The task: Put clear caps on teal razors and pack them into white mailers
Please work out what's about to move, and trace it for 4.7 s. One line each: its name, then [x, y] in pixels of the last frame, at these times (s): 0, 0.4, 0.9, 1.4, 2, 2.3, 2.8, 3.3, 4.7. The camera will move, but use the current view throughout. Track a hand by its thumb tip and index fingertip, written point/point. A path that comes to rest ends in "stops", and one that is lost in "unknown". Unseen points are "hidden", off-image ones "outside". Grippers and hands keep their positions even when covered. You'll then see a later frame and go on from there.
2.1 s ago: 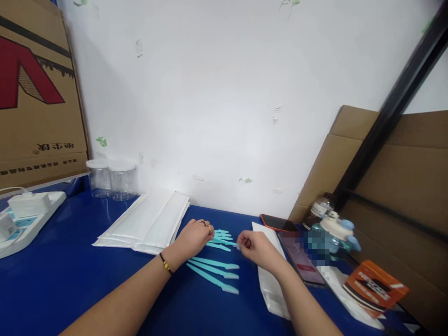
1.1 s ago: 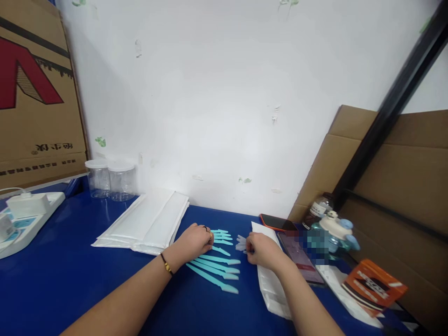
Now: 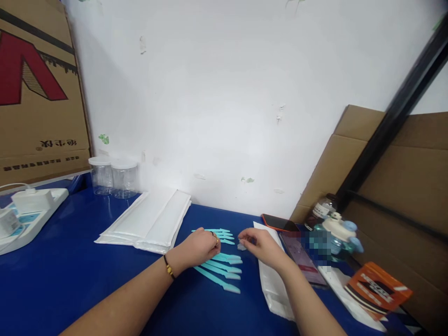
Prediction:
teal razor: [225, 242] [220, 241] [223, 242] [225, 244] [225, 242] [225, 242] [225, 241] [226, 255] [221, 253]
clear razor cap: hidden hidden [240, 244] [239, 243] [240, 243] [240, 244] [240, 243] [236, 257] hidden
left hand: [217, 248]/[214, 254] [212, 243]/[212, 238] [212, 235]/[207, 242] [214, 236]/[210, 242] [213, 233]/[208, 239] [213, 233]/[208, 239] [213, 233]/[208, 240] [214, 248]/[211, 251] [214, 235]/[211, 240]
right hand: [244, 243]/[239, 242] [249, 252]/[243, 252] [250, 248]/[244, 247] [246, 246]/[240, 246] [249, 246]/[243, 245] [250, 246]/[244, 245] [249, 245]/[243, 245] [249, 245]/[243, 244] [238, 247]/[235, 247]

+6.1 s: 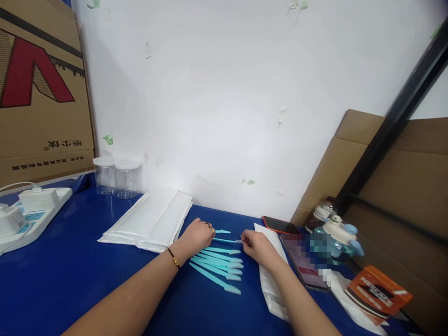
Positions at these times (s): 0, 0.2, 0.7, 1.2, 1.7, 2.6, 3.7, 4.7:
bunch of teal razors: [220, 264] [220, 264] [220, 264] [220, 264] [220, 264] [220, 264] [220, 264] [234, 262]
teal razor: [221, 231] [221, 231] [221, 231] [221, 231] [221, 231] [219, 232] [226, 240] hidden
left hand: [211, 236]/[208, 239] [212, 236]/[209, 240] [212, 235]/[209, 240] [211, 235]/[208, 240] [211, 235]/[208, 240] [211, 234]/[213, 233] [218, 235]/[214, 240] [215, 263]/[221, 254]
right hand: [247, 244]/[243, 244] [246, 244]/[242, 245] [247, 245]/[241, 246] [249, 245]/[244, 246] [250, 246]/[245, 246] [249, 241]/[246, 241] [240, 242]/[236, 244] [265, 231]/[261, 227]

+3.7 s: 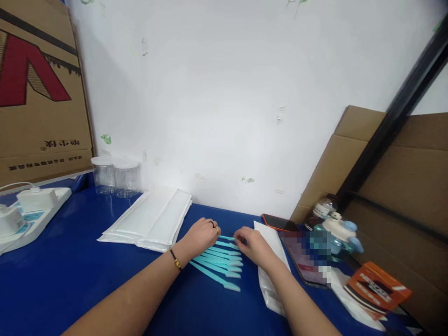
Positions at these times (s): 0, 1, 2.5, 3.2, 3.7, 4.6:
white bubble mailer: [270, 280] [270, 280] [270, 280] [283, 276] [280, 267] [234, 290]
bunch of teal razors: [220, 259] [230, 256] [241, 237] [310, 255] [348, 290] [324, 296]
left hand: [217, 233]/[214, 238] [214, 261]/[221, 252] [241, 259]/[239, 228] [274, 293]/[275, 275] [269, 284]/[274, 278] [274, 299]/[269, 251]
right hand: [240, 240]/[235, 242] [264, 229]/[261, 225] [235, 228]/[229, 231] [309, 237]/[301, 238] [345, 268]/[337, 275] [316, 277]/[316, 280]

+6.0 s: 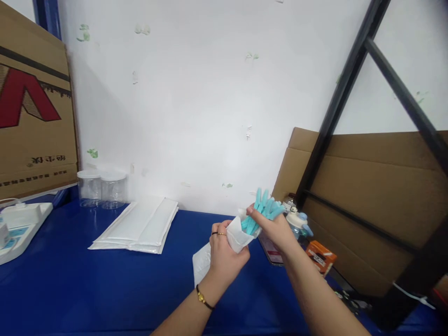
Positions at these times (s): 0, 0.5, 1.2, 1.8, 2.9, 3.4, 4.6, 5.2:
white bubble mailer: [223, 248] [216, 237] [225, 233] [218, 252] [227, 225] [215, 213] [213, 203] [213, 203]
white bubble mailer: [157, 224] [157, 224] [157, 224] [157, 224] [157, 224] [157, 224] [157, 221] [194, 240]
bunch of teal razors: [260, 214] [237, 215] hidden hidden hidden hidden hidden hidden
left hand: [240, 245]/[232, 224] [233, 234]/[224, 221] [230, 231]/[205, 203] [216, 218]/[217, 206] [210, 233]/[212, 232] [195, 220]/[201, 222] [159, 222]/[162, 222] [187, 237]/[194, 237]
right hand: [249, 210]/[248, 211] [231, 211]/[232, 211] [239, 201]/[237, 193] [236, 219]/[230, 209] [253, 209]/[255, 209] [234, 222]/[228, 224] [226, 221]/[224, 214] [229, 221]/[226, 225]

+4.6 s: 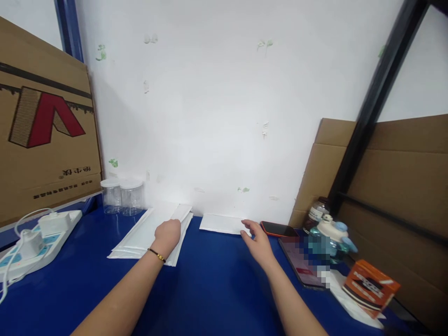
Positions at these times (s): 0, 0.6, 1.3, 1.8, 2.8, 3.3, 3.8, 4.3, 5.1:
white bubble mailer: [171, 230] [210, 254] [211, 230] [208, 237] [198, 234] [204, 236] [207, 253] [191, 253] [187, 254]
left hand: [173, 230]/[176, 230] [202, 250]/[209, 249] [178, 207]/[202, 220] [187, 224]/[195, 213] [182, 213]/[193, 210] [194, 210]/[202, 206] [200, 275]/[213, 232] [205, 268]/[219, 240] [204, 271]/[217, 241]
right hand: [244, 231]/[242, 223] [247, 231]/[245, 236] [241, 238]/[241, 235] [246, 249]/[240, 235] [238, 263]/[235, 261] [233, 263]/[229, 249] [233, 259]/[228, 255] [223, 271]/[223, 253] [221, 261]/[219, 254]

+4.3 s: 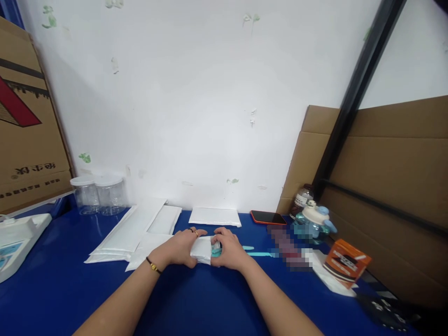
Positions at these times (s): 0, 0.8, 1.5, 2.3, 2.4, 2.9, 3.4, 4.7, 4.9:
white bubble mailer: [178, 250] [175, 251] [103, 225] [182, 236] [183, 236] [154, 228] [210, 214] stops
bunch of teal razors: [217, 250] [211, 251] [206, 252] [220, 258] [220, 258] [220, 258] [220, 258] [211, 265] [213, 269]
teal razor: hidden hidden [239, 270] [239, 270] [239, 270] [239, 270] [239, 270] [225, 267] [222, 273]
left hand: [194, 263]/[208, 234] [193, 266]/[206, 235] [137, 238]/[164, 214] [198, 251]/[218, 230] [200, 250]/[219, 230] [170, 237]/[183, 212] [220, 221]/[230, 203] [215, 272]/[221, 257] [216, 276]/[224, 262]
right hand: [213, 264]/[212, 246] [211, 255]/[208, 248] [218, 252]/[217, 249] [209, 252]/[209, 243] [211, 253]/[212, 244] [234, 250]/[234, 254] [263, 245]/[255, 238] [244, 250]/[234, 245] [245, 260]/[241, 255]

